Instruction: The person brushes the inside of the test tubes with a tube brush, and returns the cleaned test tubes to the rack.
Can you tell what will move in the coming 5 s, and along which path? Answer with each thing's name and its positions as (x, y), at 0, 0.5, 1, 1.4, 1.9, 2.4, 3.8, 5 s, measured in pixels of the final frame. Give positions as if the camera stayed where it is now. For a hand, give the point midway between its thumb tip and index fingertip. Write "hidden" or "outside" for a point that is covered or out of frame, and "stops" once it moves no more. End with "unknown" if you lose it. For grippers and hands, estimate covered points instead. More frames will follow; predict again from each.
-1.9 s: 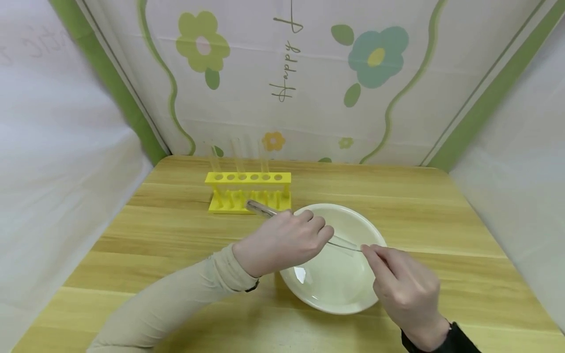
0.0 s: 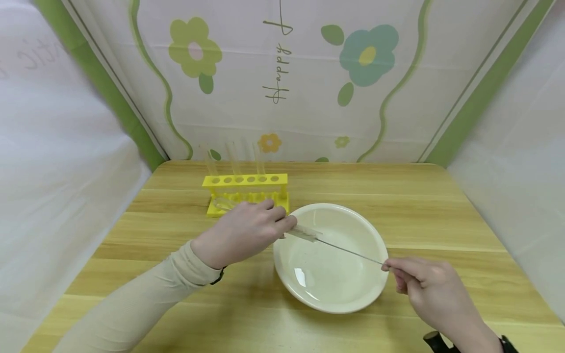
clear glass test tube: (267, 220) (266, 219) (269, 217) (264, 212) (263, 213) (292, 237) (287, 228) (267, 219)
wire-handled tube brush: (335, 246) (341, 250) (348, 253) (343, 269) (343, 261) (319, 256) (303, 237) (327, 241)
left hand: (284, 227) (277, 223) (282, 218) (280, 214) (278, 215) (301, 234) (293, 228) (281, 223)
right hand: (398, 271) (398, 277) (406, 284) (392, 309) (396, 290) (392, 276) (374, 250) (385, 265)

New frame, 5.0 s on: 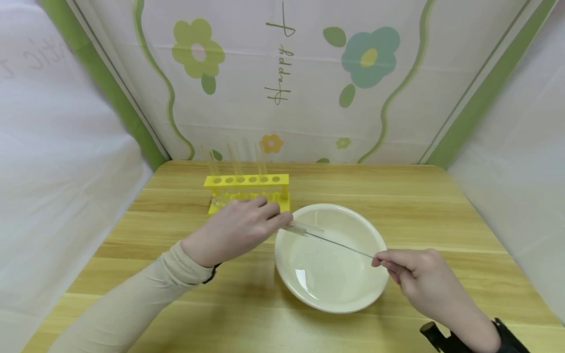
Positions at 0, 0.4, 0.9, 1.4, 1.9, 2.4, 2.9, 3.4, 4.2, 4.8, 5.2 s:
clear glass test tube: (268, 218) (264, 216) (261, 217) (261, 217) (254, 219) (257, 223) (259, 224) (262, 229) (279, 239) (275, 228) (276, 224)
wire-handled tube brush: (328, 240) (333, 244) (337, 248) (338, 251) (337, 245) (340, 248) (339, 245) (336, 248) (297, 250) (294, 236) (297, 233)
left hand: (283, 222) (277, 221) (275, 219) (271, 217) (263, 220) (267, 230) (268, 234) (267, 242) (279, 244) (284, 238) (281, 234)
right hand: (386, 264) (387, 271) (392, 278) (394, 285) (409, 270) (415, 258) (414, 248) (404, 242) (360, 251) stops

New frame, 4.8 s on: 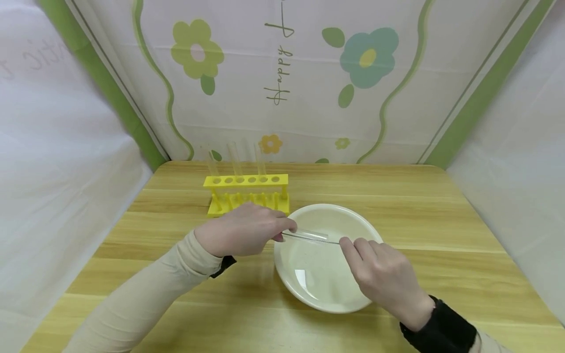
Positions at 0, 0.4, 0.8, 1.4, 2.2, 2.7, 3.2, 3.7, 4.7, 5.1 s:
clear glass test tube: (274, 227) (275, 224) (265, 217) (267, 217) (266, 216) (255, 211) (250, 206) (258, 206) (258, 199) (264, 177)
wire-handled tube brush: (293, 235) (296, 232) (313, 234) (330, 240) (343, 244) (357, 245) (394, 241) (388, 245) (377, 248) (364, 256)
left hand: (283, 238) (281, 233) (274, 225) (274, 224) (274, 222) (268, 220) (261, 210) (270, 214) (274, 209) (286, 182)
right hand: (359, 245) (358, 249) (366, 255) (384, 266) (395, 267) (414, 268) (461, 265) (453, 266) (436, 261) (421, 262)

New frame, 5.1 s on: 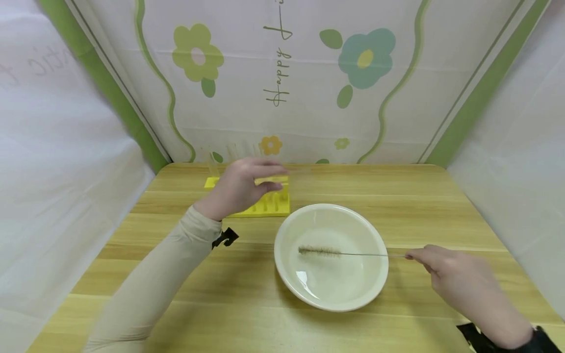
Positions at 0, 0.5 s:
clear glass test tube: (262, 176) (274, 157)
left hand: (285, 181) (279, 143)

